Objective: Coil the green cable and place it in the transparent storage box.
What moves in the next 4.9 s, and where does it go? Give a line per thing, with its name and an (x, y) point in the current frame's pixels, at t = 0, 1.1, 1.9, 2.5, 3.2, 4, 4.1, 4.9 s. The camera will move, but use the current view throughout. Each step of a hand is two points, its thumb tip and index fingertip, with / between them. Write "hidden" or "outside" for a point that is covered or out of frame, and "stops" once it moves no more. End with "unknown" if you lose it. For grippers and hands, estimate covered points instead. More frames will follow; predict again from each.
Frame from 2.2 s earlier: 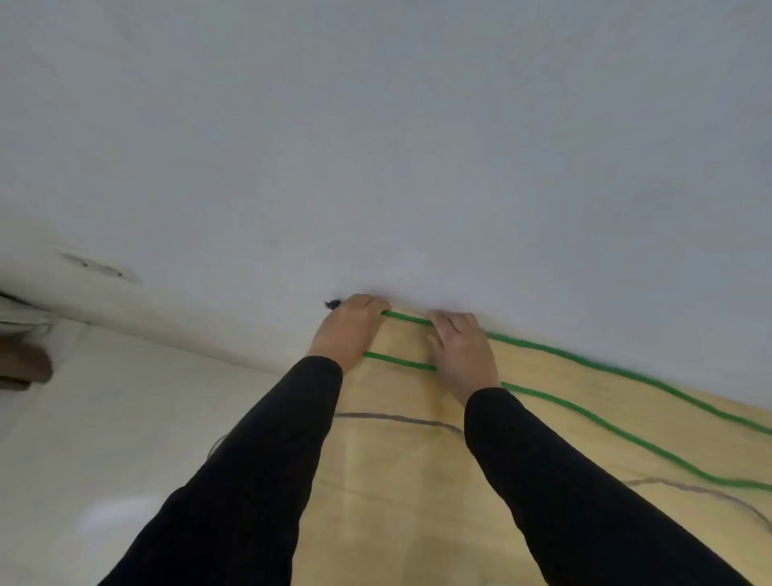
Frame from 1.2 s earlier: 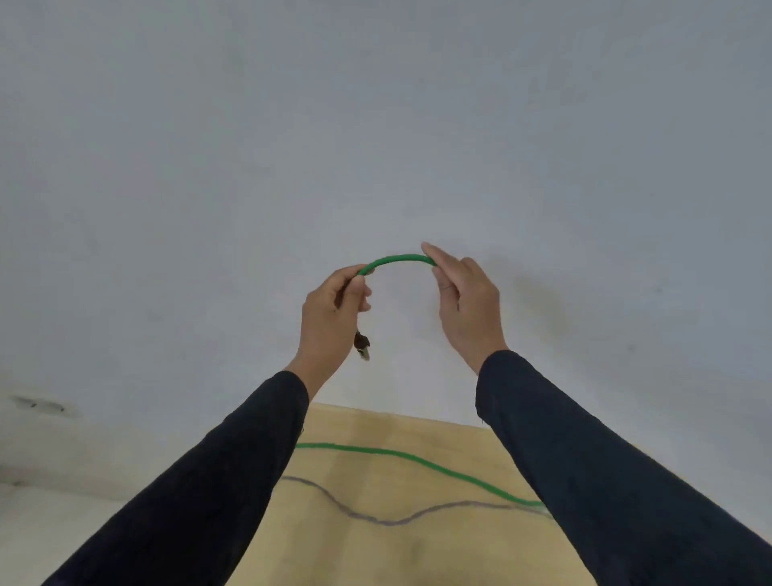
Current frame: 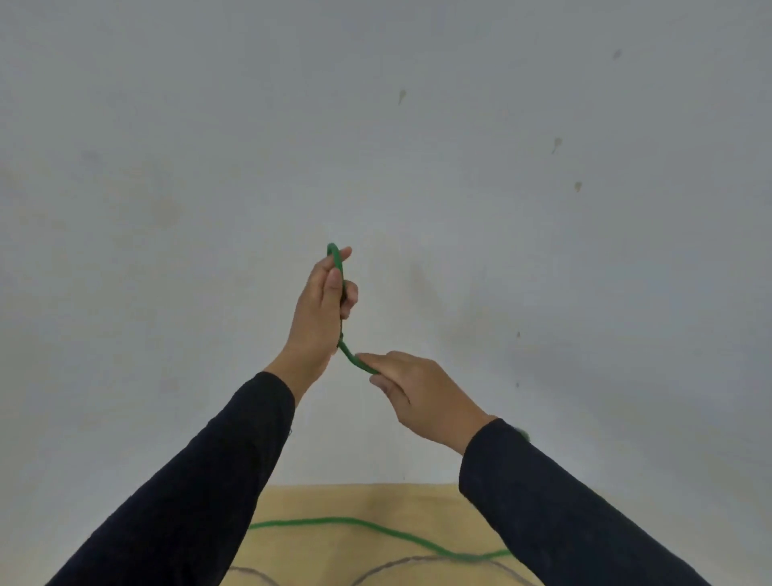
green cable: (344, 346) (327, 315) (333, 273) (350, 364) (350, 392) (345, 353) (343, 366) outside
left hand: (334, 266)/(354, 252) (322, 283)/(351, 284) (297, 252)/(338, 234) (347, 333)/(345, 375) (322, 351)/(348, 346) (306, 328)/(326, 317) (306, 343)/(325, 331) outside
right hand: (373, 370)/(355, 351) (332, 355)/(328, 350) (365, 333)/(344, 329) (347, 358)/(353, 353) (400, 356)/(387, 361) (369, 331)/(368, 308) (367, 345)/(356, 328) outside

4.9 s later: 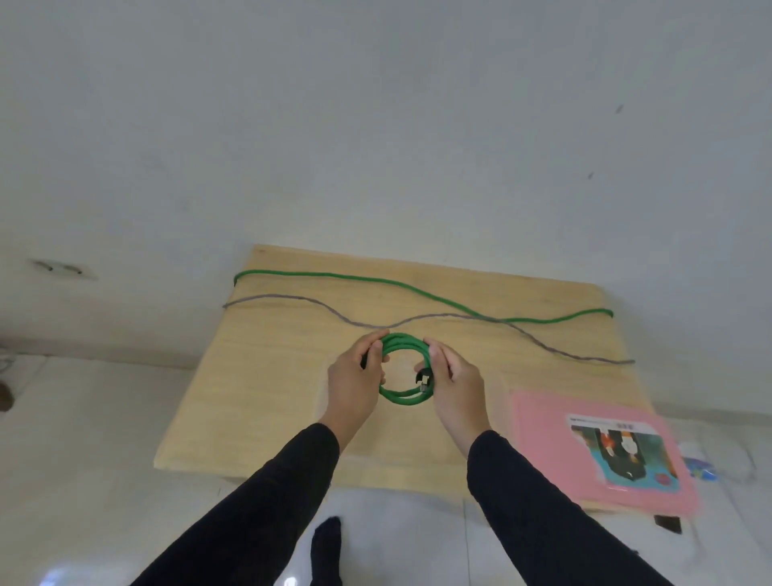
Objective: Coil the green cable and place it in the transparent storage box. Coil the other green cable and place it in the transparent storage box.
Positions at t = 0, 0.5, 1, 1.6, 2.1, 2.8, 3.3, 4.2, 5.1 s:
green cable: (403, 369) (384, 412) stops
green cable: (428, 295) (428, 295) (428, 295) (428, 295) (428, 295) (420, 275) (382, 100) (421, 76) (412, 42)
left hand: (374, 342)/(387, 331) (360, 381)/(372, 375) (359, 400)/(359, 383) (284, 297)/(281, 293) (236, 272)/(242, 261) (247, 199)/(259, 191) (338, 86)/(360, 82) outside outside
right hand: (432, 348)/(419, 341) (406, 401)/(402, 390) (396, 400)/(401, 379) (344, 321)/(346, 300) (281, 269)/(280, 255) (309, 214)/(296, 195) (417, 85)/(402, 54) (481, 64)/(460, 45) (467, 37)/(445, 23)

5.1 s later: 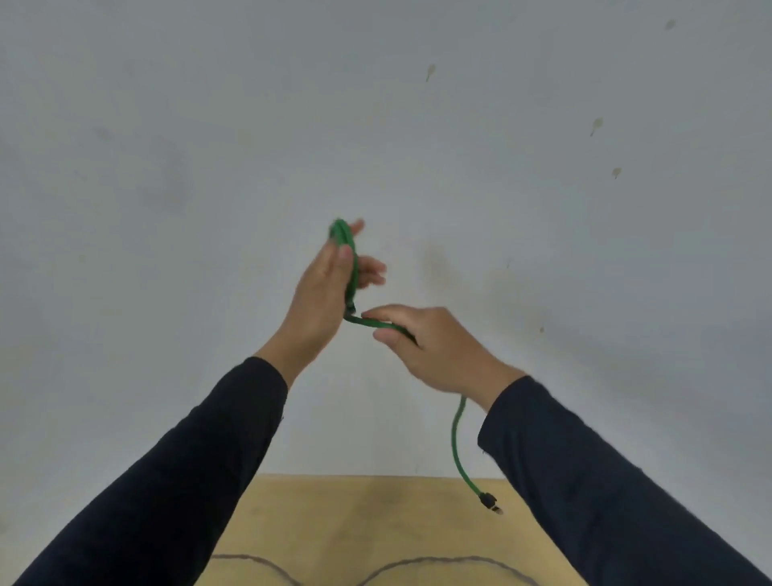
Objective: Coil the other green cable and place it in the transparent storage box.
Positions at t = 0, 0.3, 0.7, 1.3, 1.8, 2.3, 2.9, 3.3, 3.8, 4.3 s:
green cable: (350, 290) (395, 315) (348, 258) (393, 334) (377, 324) (399, 353) (380, 325) (389, 382) (411, 583) outside
left hand: (343, 242)/(362, 224) (380, 297)/(417, 323) (307, 228)/(354, 213) (394, 300)/(378, 355) (336, 281)/(366, 280) (371, 309)/(393, 298) (340, 300)/(362, 290) (348, 358)/(369, 346) (374, 563)/(383, 531) outside
right hand: (376, 327)/(358, 314) (407, 289)/(396, 275) (422, 306)/(404, 295) (388, 320)/(376, 292) (417, 314)/(391, 302) (444, 282)/(427, 279) (401, 312)/(401, 285) (407, 366)/(407, 345) (437, 563)/(421, 543) outside

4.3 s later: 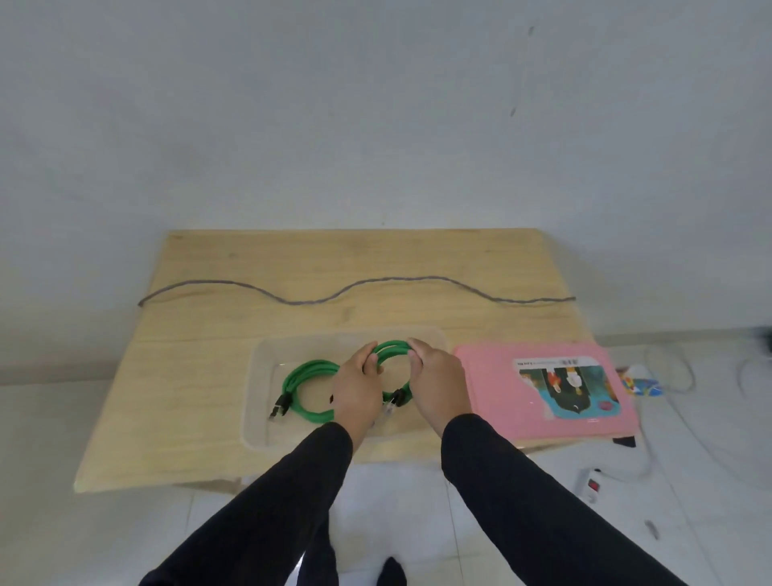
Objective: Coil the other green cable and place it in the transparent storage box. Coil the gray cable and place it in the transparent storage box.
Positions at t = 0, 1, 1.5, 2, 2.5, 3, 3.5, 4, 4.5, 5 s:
gray cable: (359, 283) (359, 283) (359, 283) (334, 306) (213, 181) (279, 90) (313, 103) (311, 2) (258, 19) (337, 7)
left hand: (369, 353)/(375, 340) (360, 332)/(358, 327) (151, 285)/(151, 270) (145, 289)/(158, 286) (121, 177)/(138, 194) (140, 9)/outside (306, 65)/(321, 78) outside outside outside
right hand: (413, 347)/(408, 334) (394, 345)/(393, 330) (215, 277)/(209, 253) (184, 284)/(165, 269) (174, 153)/(162, 147) (276, 106)/(268, 97) (319, 61)/(320, 60) outside (265, 10)/(276, 45) outside

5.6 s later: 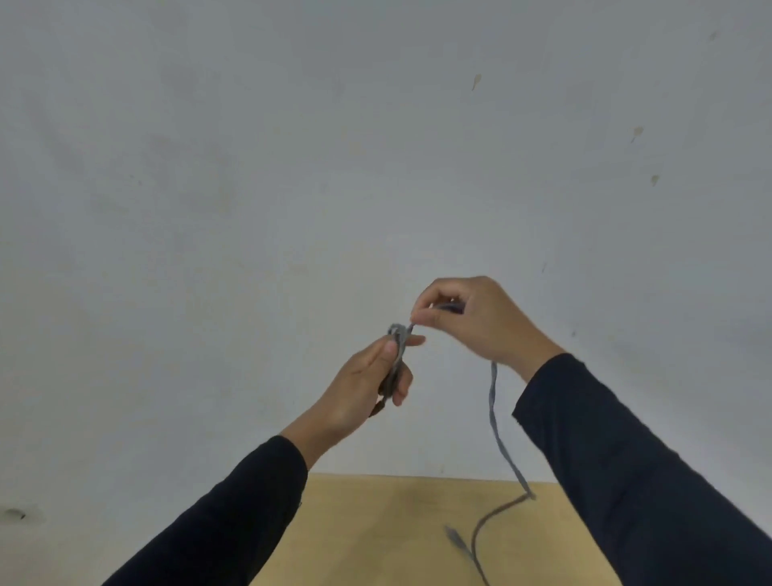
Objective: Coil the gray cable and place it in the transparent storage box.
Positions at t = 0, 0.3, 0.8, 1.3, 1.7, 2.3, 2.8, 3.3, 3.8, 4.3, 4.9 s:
gray cable: (397, 356) (414, 328) (355, 313) (406, 317) (341, 289) (389, 338) (378, 331) (393, 374) (368, 355) (370, 356) (372, 349)
left hand: (395, 335)/(426, 342) (382, 295)/(435, 302) (352, 287)/(371, 283) (376, 289)/(424, 296) (332, 266)/(354, 262) (365, 306)/(405, 328) (338, 306)/(383, 313) (378, 338)/(391, 363) (341, 325)/(359, 340) (348, 322)/(370, 320) (347, 315)/(371, 310)
right hand: (411, 313)/(414, 316) (439, 275)/(428, 283) (368, 361)/(368, 370) (424, 282)/(409, 279) (346, 377)/(343, 387) (417, 303)/(402, 304) (399, 315)/(388, 293) (390, 343)/(369, 344) (403, 332)/(383, 312) (420, 312)/(400, 300) (411, 328)/(399, 316)

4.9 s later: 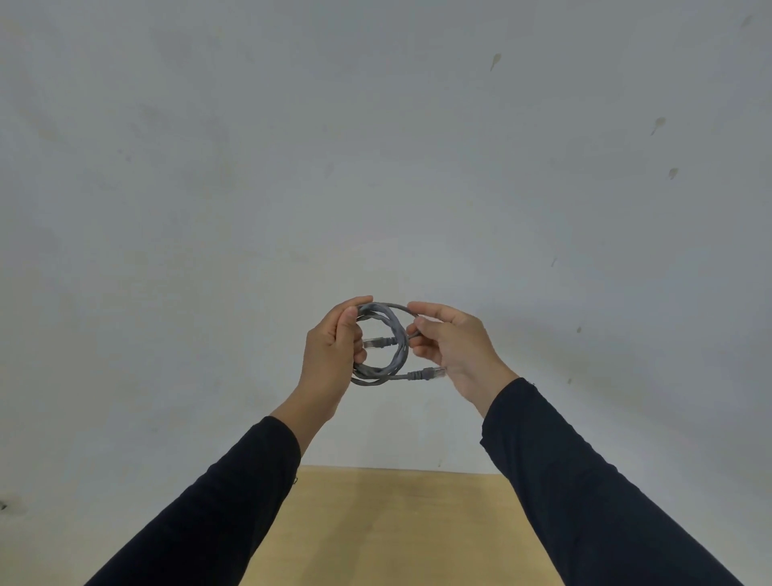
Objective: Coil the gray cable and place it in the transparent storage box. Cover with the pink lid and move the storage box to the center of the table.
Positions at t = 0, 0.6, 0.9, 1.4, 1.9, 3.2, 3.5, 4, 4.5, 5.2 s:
gray cable: (379, 343) (374, 338) (365, 345) (380, 422) outside outside outside stops
left hand: (352, 306)/(377, 302) (341, 302)/(367, 296) (338, 312)/(361, 303) (355, 386)/(380, 378) outside outside outside outside outside outside
right hand: (418, 322)/(406, 309) (406, 319)/(385, 318) (378, 348)/(367, 302) (396, 417)/(389, 373) outside outside outside outside outside outside

